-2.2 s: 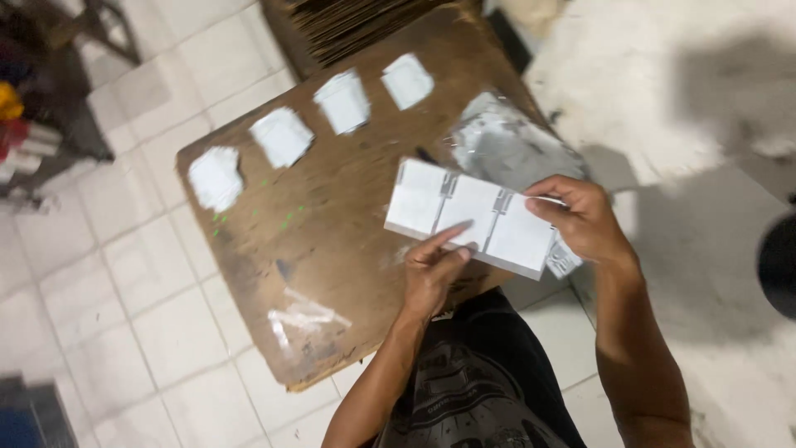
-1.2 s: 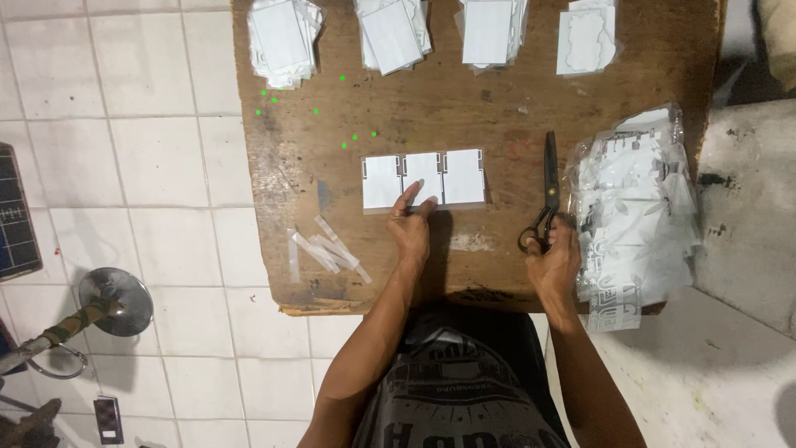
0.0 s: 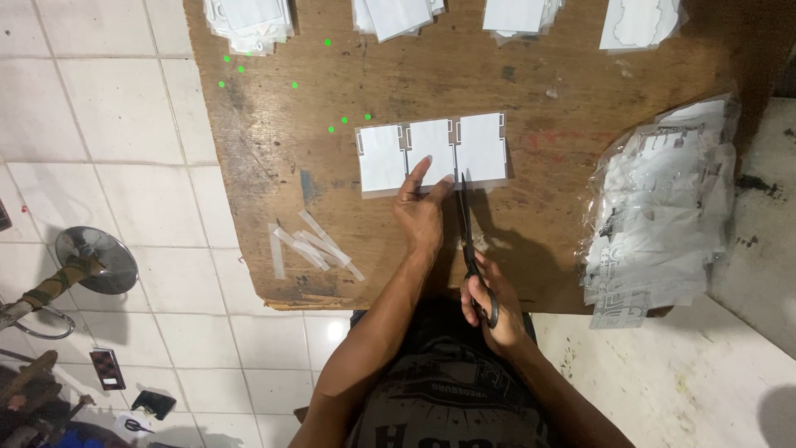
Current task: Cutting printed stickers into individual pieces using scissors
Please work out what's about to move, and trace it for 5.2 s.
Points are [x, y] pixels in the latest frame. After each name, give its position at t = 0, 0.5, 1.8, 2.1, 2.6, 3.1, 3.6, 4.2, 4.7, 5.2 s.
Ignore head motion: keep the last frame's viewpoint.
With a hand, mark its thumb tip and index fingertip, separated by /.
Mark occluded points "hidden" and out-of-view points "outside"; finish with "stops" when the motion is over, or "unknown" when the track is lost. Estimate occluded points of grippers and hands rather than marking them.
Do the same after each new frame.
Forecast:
black scissors: [470, 253] [469, 239] [462, 218] [461, 214] [462, 205] [457, 188] [503, 160] [472, 262] [460, 238] [465, 237]
white rectangular sticker strip: [432, 154] [431, 154] [433, 159] [434, 161] [436, 163] [410, 169] [432, 170] [452, 153] [455, 154] [459, 155]
left hand: [451, 178]/[425, 158] [453, 179]/[428, 159] [452, 189]/[430, 171] [453, 193]/[430, 174] [457, 195]/[432, 173] [454, 196]/[427, 175] [466, 200]/[446, 170] [445, 181]/[426, 162] [453, 192]/[427, 171] [456, 190]/[429, 167]
right hand: [475, 277]/[470, 253] [469, 267]/[468, 243] [463, 259]/[469, 235] [463, 253]/[469, 229] [465, 242]/[472, 219] [464, 221]/[466, 201] [473, 197]/[513, 156] [485, 302]/[485, 267] [471, 274]/[471, 248] [465, 277]/[473, 247]

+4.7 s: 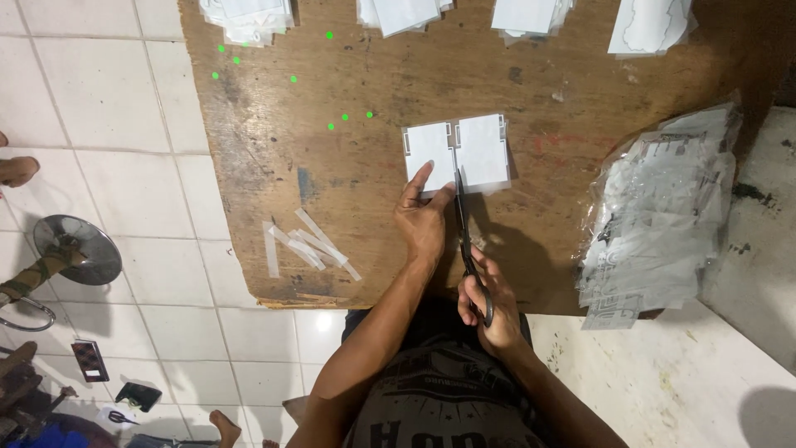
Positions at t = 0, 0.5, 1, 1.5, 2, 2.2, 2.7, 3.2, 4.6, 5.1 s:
black scissors: [466, 246] [470, 246] [472, 236] [476, 228] [477, 196] [496, 195] [574, 183] stops
white rectangular sticker strip: [456, 154] [461, 156] [461, 160] [454, 163] [442, 165] [425, 180] [382, 221] [381, 202] [292, 132] [407, 104]
white rectangular sticker: [487, 138] [487, 138] [487, 138] [487, 138] [487, 138] [487, 138] [487, 138] [456, 269] outside outside
white rectangular sticker: hidden hidden hidden hidden [488, 159] [488, 159] [488, 159] [454, 202] [387, 14] outside
left hand: [454, 193]/[427, 171] [458, 191]/[430, 167] [458, 192]/[430, 168] [461, 195]/[436, 169] [463, 199]/[436, 173] [445, 214]/[417, 185] [403, 252]/[377, 226] [412, 225]/[386, 196] [315, 164]/[297, 147] [414, 176]/[397, 139]
right hand: [471, 278]/[471, 251] [464, 280]/[472, 250] [468, 273]/[475, 243] [471, 262]/[479, 233] [475, 225]/[483, 198] [492, 231]/[506, 200] [513, 208]/[537, 168] [455, 219]/[462, 175] [406, 39]/[414, 32] [425, 112]/[426, 112]

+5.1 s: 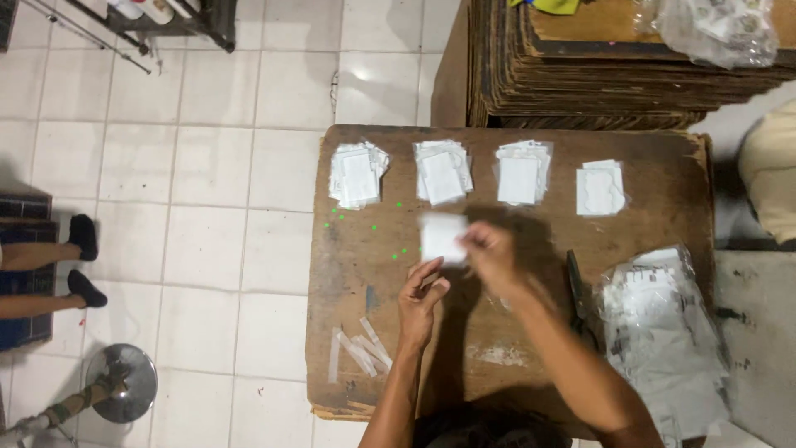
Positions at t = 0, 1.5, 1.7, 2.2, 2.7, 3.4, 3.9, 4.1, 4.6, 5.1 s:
black scissors: [578, 301] [578, 301] [578, 301] [578, 301] [578, 301] [578, 301] [578, 301] [578, 301] [571, 309] [556, 360]
white rectangular sticker strip: [444, 238] [518, 189] stops
New York lettered sticker strip: hidden outside outside outside outside [479, 315] [467, 300] [469, 301] [462, 299] [465, 291]
left hand: [449, 283]/[438, 259] [491, 401]/[486, 375] [503, 407]/[499, 381] outside outside/[543, 401] [443, 300]/[443, 293] [473, 314]/[464, 296] [477, 314]/[461, 294] [471, 313]/[456, 296] [475, 302]/[461, 287]
right hand: [456, 242]/[456, 242] outside outside outside outside [496, 291]/[509, 276] [496, 295]/[509, 286] [507, 294]/[518, 287] [562, 355]/[579, 334] [540, 397]/[545, 366]

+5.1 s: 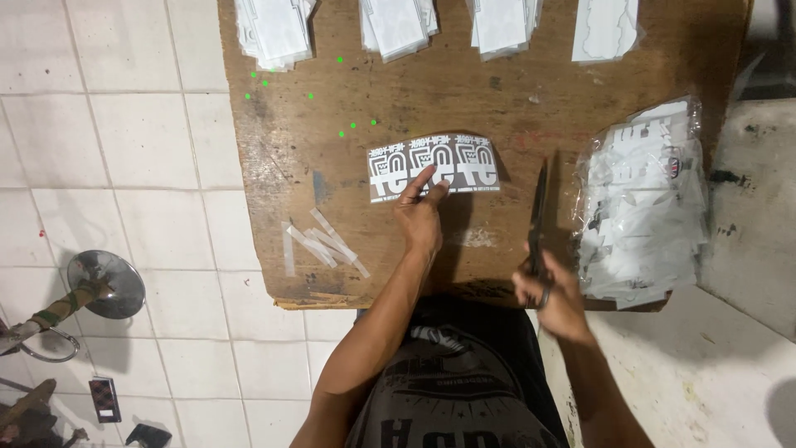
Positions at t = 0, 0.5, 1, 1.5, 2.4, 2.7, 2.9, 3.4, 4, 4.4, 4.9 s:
black scissors: [536, 239] [485, 263] [475, 246] [470, 232] [467, 234] [469, 226] [468, 221] [468, 201] [523, 153] [500, 262] [477, 242]
New York lettered sticker strip: [433, 168] [425, 154] [428, 165] [435, 168] [433, 171] [436, 173] [435, 174] [419, 181] [459, 177] [458, 170] [464, 173]
left hand: [448, 182]/[431, 166] [457, 176]/[435, 157] [446, 177]/[425, 164] [453, 181]/[431, 166] [453, 184]/[433, 171] [454, 190]/[435, 175] [455, 190]/[435, 175] [455, 196]/[436, 180] [459, 193]/[440, 175] stops
right hand: [515, 278]/[523, 246] [490, 309]/[483, 263] [476, 274]/[475, 252] [469, 257]/[469, 237] [465, 261]/[469, 240] [468, 250]/[471, 233] [467, 245]/[470, 229] [468, 224]/[470, 209] [493, 191]/[531, 155] [507, 284]/[507, 262] [481, 270]/[480, 253]

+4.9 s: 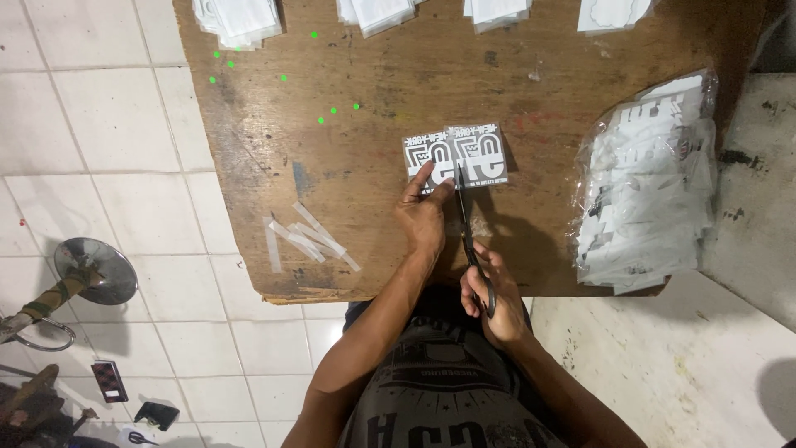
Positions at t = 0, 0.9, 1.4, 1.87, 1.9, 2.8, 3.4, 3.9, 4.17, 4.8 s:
black scissors: [468, 239] [466, 233] [467, 213] [549, 186] [559, 183] stops
New York lettered sticker strip: [454, 162] [452, 164] [441, 168] [406, 183] [401, 184] [412, 182] [334, 193] [311, 182] [340, 162] [325, 125]
New York lettered sticker: [476, 132] [476, 132] [476, 132] [476, 132] [476, 132] [461, 205] [311, 160] [286, 152] [330, 119] outside
New York lettered sticker: hidden hidden hidden [472, 165] [472, 165] [463, 196] [356, 137] outside stops
left hand: [450, 182]/[427, 163] [451, 184]/[428, 165] [452, 189]/[428, 169] [423, 203]/[404, 181] [418, 203]/[401, 181] [431, 208]/[412, 180] [331, 192]/[328, 184] [303, 187]/[302, 181] [338, 154]/[333, 145] [341, 152]/[323, 125]
right hand: [472, 268]/[472, 247] [466, 263]/[470, 238] [465, 240]/[470, 221] [516, 217]/[547, 193] [522, 216]/[557, 193] [449, 211]/[460, 167] [386, 136]/[387, 124] [285, 45]/[301, 47] [324, 126]/[330, 120] [363, 67]/[368, 62]

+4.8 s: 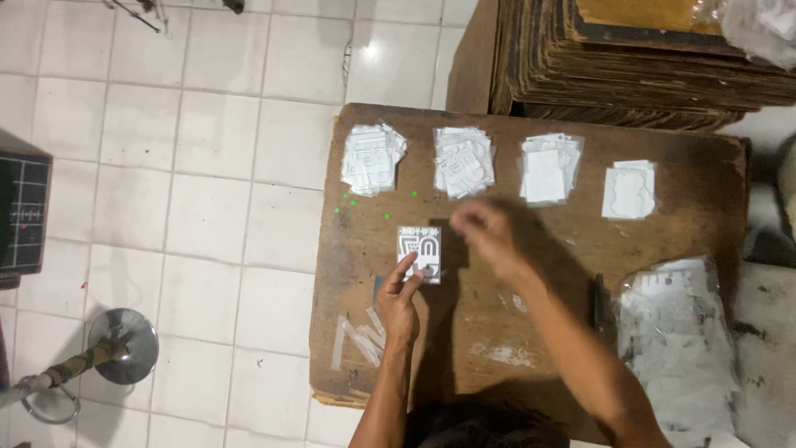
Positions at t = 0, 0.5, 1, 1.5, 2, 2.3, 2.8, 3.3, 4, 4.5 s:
black scissors: [597, 306] [597, 306] [597, 306] [597, 306] [597, 306] [597, 306] [597, 306] [593, 332] [512, 377] [501, 348]
New York lettered sticker strip: [419, 254] [544, 170] [549, 181] stops
white cross sticker strip: hidden hidden hidden hidden [662, 412] outside [527, 342] [490, 289] [491, 283] [491, 283]
left hand: [424, 274]/[413, 253] [460, 289]/[445, 262] [445, 308]/[438, 286] [505, 396]/[501, 369] [506, 414]/[502, 387] outside/[559, 428] [510, 354]/[498, 329] [483, 305]/[470, 286] [485, 299]/[472, 282] [487, 297]/[468, 281]
right hand: [451, 220]/[454, 217] [555, 173]/[564, 166] [580, 361]/[593, 351] [666, 415]/[701, 432] [670, 422]/[685, 421] outside [589, 366]/[594, 353] [572, 379]/[600, 351] [521, 406]/[508, 381] [509, 374]/[502, 357]

